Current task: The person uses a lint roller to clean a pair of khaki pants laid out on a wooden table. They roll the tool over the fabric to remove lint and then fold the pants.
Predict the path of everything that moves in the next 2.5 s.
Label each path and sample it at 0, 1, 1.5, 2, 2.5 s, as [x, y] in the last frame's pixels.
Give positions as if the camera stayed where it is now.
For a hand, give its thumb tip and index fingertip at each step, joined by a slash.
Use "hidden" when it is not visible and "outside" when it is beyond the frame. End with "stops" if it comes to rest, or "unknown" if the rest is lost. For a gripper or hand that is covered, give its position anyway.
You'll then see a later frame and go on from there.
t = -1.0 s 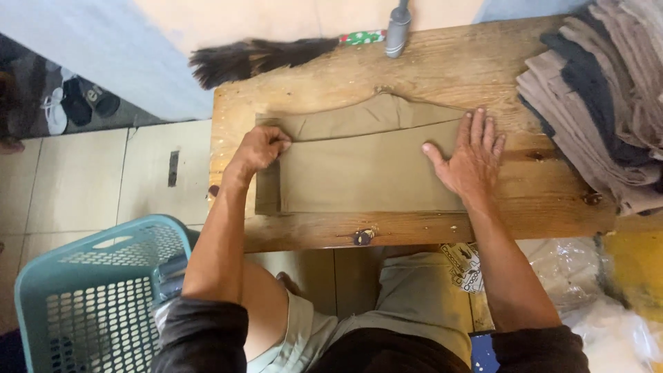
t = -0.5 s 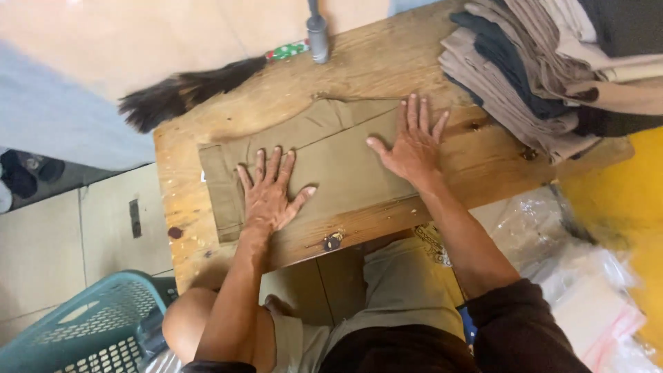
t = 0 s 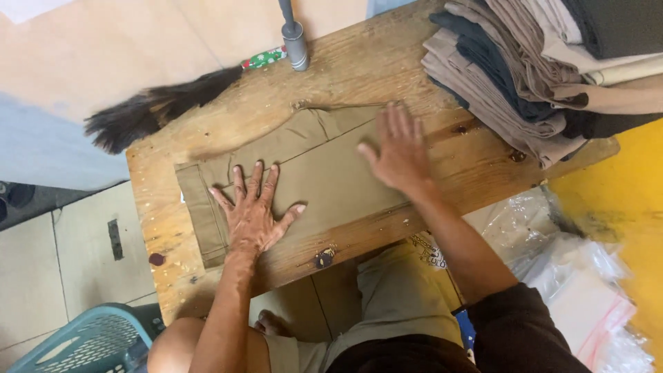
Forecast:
left hand: [302, 209]/[277, 166] [302, 208]/[276, 164] [301, 208]/[273, 165] [288, 184]/[259, 153] [284, 184]/[248, 153]
right hand: [355, 146]/[374, 114] [393, 158]/[414, 130] [360, 140]/[385, 109] [319, 153]/[326, 118] [311, 147]/[333, 109]

